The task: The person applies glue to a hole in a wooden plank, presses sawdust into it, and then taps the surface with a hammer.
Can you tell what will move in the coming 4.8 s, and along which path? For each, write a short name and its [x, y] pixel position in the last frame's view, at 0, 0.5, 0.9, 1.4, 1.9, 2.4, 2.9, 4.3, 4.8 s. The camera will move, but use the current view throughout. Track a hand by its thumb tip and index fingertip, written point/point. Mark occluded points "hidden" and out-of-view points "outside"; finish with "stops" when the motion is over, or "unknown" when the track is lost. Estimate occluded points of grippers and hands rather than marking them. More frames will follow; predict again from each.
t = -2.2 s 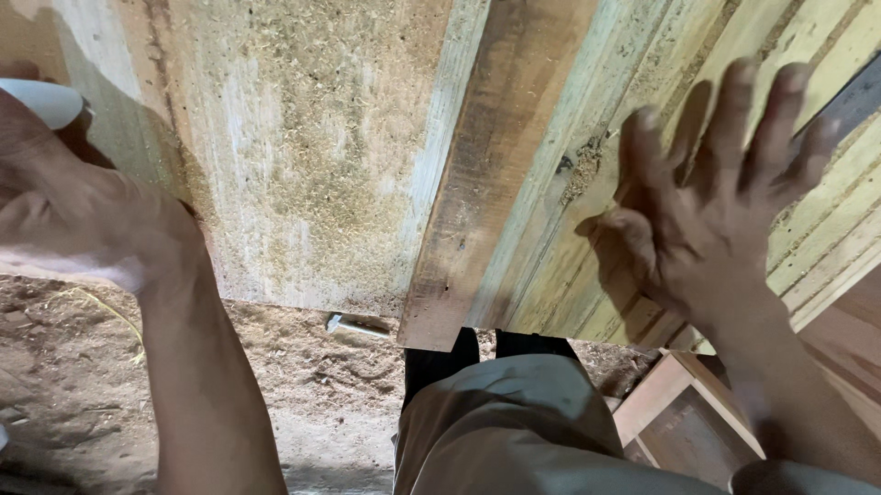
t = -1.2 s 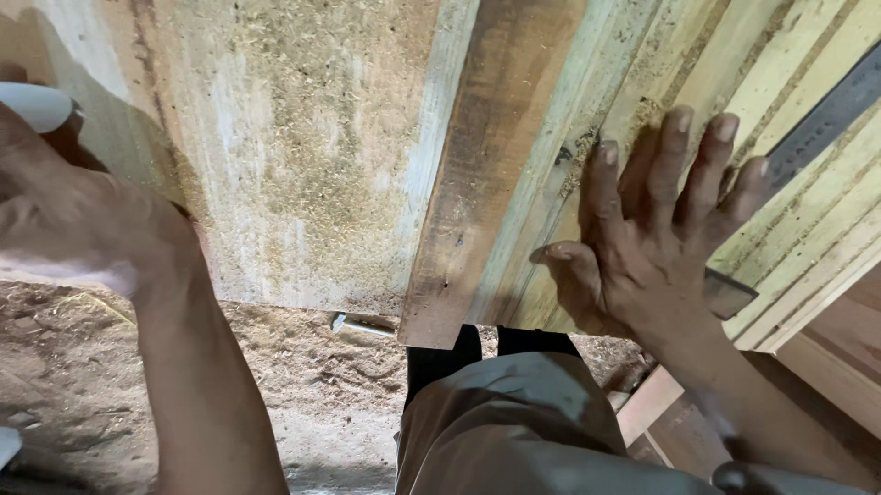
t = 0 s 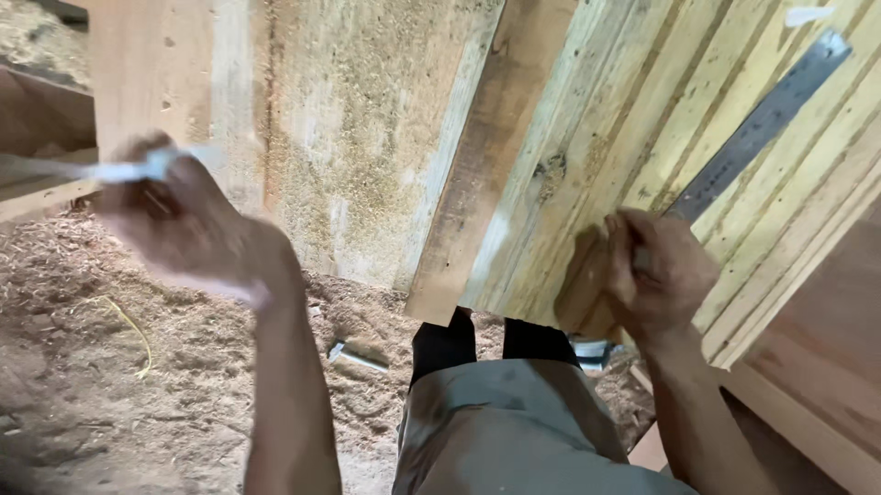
white glue bottle with long thin nozzle: [149, 166] [650, 297] [763, 168] [762, 170] [788, 152] [871, 97] outside [785, 167] [783, 167]
left hand: [172, 168]/[152, 181] [662, 316]/[634, 312] [625, 344]/[619, 332] [537, 357]/[532, 348] [539, 361]/[525, 351] stops
right hand: [613, 231]/[613, 237] [655, 326]/[646, 290] [758, 186]/[760, 154] [739, 192]/[792, 202] [764, 170]/[801, 158] [846, 106]/[866, 104] [879, 100]/outside [762, 184]/[780, 176] [775, 196]/[755, 156]

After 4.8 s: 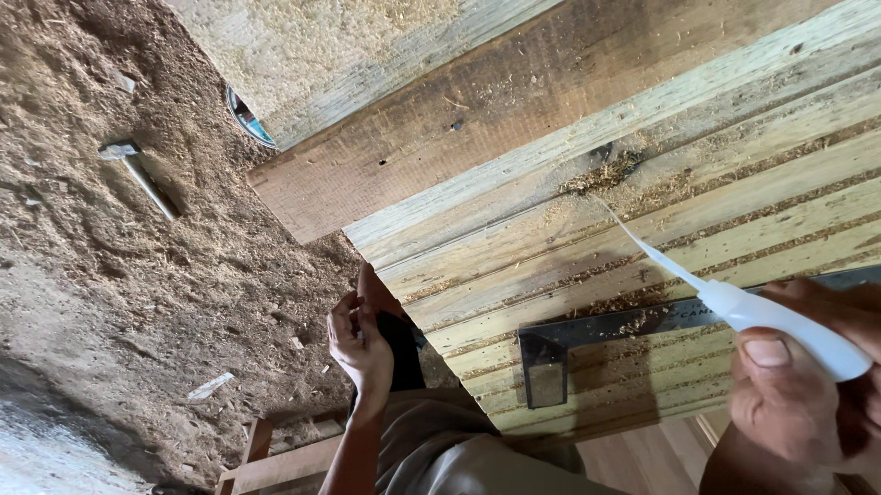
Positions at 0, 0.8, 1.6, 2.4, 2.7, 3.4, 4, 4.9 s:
white glue bottle with long thin nozzle: [785, 327] [792, 325] [803, 329] [778, 324] [780, 327] [804, 321] [813, 316] [816, 307]
right hand: [754, 349]/[764, 297] [758, 340]/[779, 379] [754, 326]/[769, 295] [756, 325]/[752, 317] [755, 325]/[751, 319] [749, 325]/[797, 268] [785, 319]/[803, 293] [790, 318]/[799, 288]

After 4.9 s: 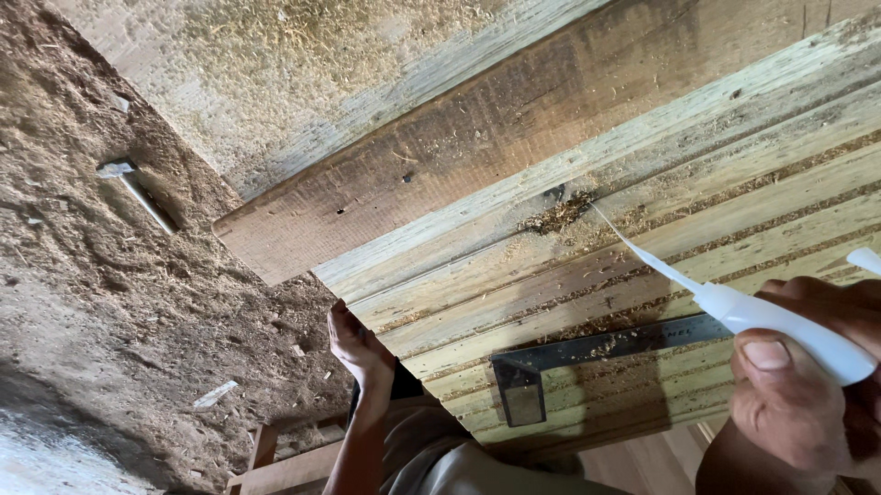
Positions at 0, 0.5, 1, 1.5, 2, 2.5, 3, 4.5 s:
white glue bottle with long thin nozzle: [785, 330] [788, 336] [787, 331] [778, 342] [767, 336] [780, 345] [703, 354] [284, 360]
left hand: [357, 339]/[348, 309] [356, 337]/[352, 312] [352, 325]/[350, 310] [352, 322]/[350, 308] [356, 320]/[352, 305] [354, 314]/[348, 304] [350, 394]/[364, 380] [262, 385]/[284, 354]
right hand: [759, 340]/[769, 310] [758, 344]/[782, 303] [739, 330]/[761, 319] [747, 344]/[775, 351] [745, 338]/[728, 345] [736, 340]/[757, 297] [690, 347]/[670, 339] [576, 294]/[638, 208]

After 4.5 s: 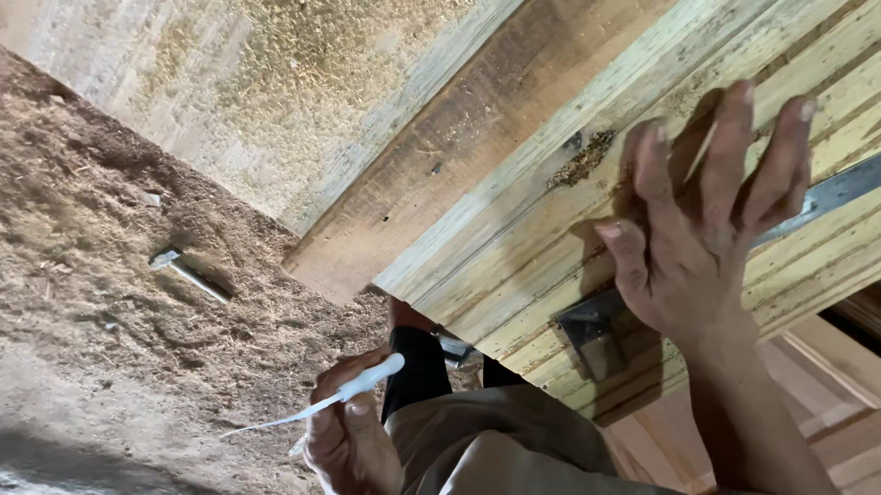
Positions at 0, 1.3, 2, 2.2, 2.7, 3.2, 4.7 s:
white glue bottle with long thin nozzle: [369, 377] [338, 366] [336, 366] [333, 364] [329, 364] [327, 362] [390, 373]
left hand: [358, 402]/[367, 372] [325, 393]/[334, 363] [318, 393]/[330, 362] [319, 390]/[325, 363] [314, 388]/[321, 364] [312, 386]/[322, 358] [379, 404]/[385, 374]
right hand: [613, 241]/[646, 145] [583, 248]/[655, 148] [535, 272]/[631, 182] [522, 278]/[613, 177] [508, 283]/[593, 191] [515, 303]/[561, 218] [614, 248]/[658, 160]

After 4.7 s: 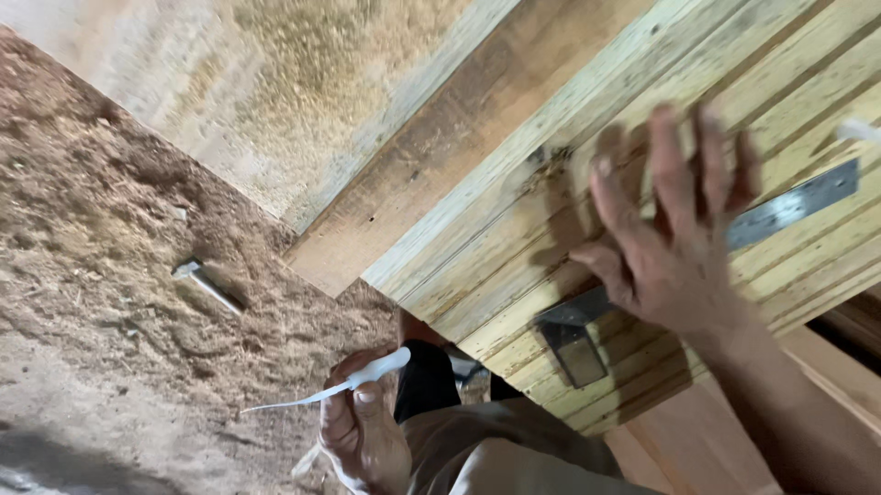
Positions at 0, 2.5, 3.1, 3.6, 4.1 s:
white glue bottle with long thin nozzle: [377, 367] [356, 455] [337, 377] [351, 378] [361, 365]
hammer with dark head and brown wooden handle: hidden hidden [793, 186] [648, 246] [654, 245]
left hand: [365, 394]/[373, 368] [358, 426]/[355, 414] [355, 363]/[350, 347] [371, 367]/[348, 360] [370, 358]/[358, 346]
right hand: [579, 254]/[611, 175] outside [814, 272]/[816, 243] [660, 316]/[684, 290] [660, 314]/[677, 297]

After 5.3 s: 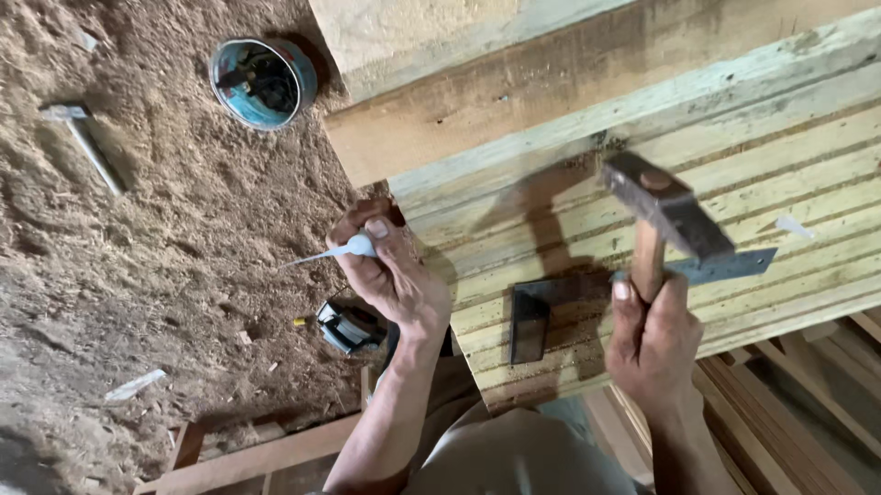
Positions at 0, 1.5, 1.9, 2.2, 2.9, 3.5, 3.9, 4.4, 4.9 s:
white glue bottle with long thin nozzle: [357, 246] [533, 377] [688, 333] [801, 243] [773, 185] [767, 185] [768, 185] [787, 176] [797, 190]
hammer with dark head and brown wooden handle: [654, 231] outside outside stops
left hand: [376, 242]/[375, 231] [560, 360]/[575, 346] [736, 336]/[729, 296] [656, 339]/[642, 296] [452, 276]/[416, 244] stops
right hand: [619, 297]/[634, 294] [866, 273]/[863, 236] [706, 339]/[650, 329] [813, 269]/[799, 240] [781, 190]/[783, 168] [773, 190]/[772, 192] [777, 190]/[776, 178] [789, 176]/[776, 194] [800, 204]/[796, 215]

